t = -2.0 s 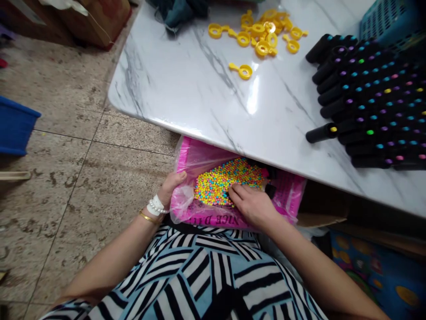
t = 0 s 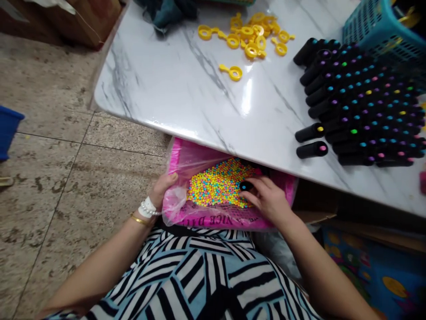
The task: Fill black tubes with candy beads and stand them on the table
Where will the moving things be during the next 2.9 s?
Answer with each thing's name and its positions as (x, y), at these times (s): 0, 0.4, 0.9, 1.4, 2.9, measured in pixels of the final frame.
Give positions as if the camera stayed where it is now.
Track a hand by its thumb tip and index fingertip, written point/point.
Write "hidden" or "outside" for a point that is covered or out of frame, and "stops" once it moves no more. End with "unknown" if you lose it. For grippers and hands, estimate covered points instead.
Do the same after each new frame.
black tube with blue bead: (247, 187) (230, 189) (232, 200) (329, 173) (321, 153)
left hand: (180, 176)/(187, 174) (180, 178)/(187, 175) (180, 176)/(187, 173) (179, 175)/(184, 173) (179, 199)/(186, 192)
right hand: (245, 195)/(246, 182) (234, 193)/(228, 185) (238, 206)/(231, 196) (320, 179)/(334, 171) (230, 197)/(225, 190)

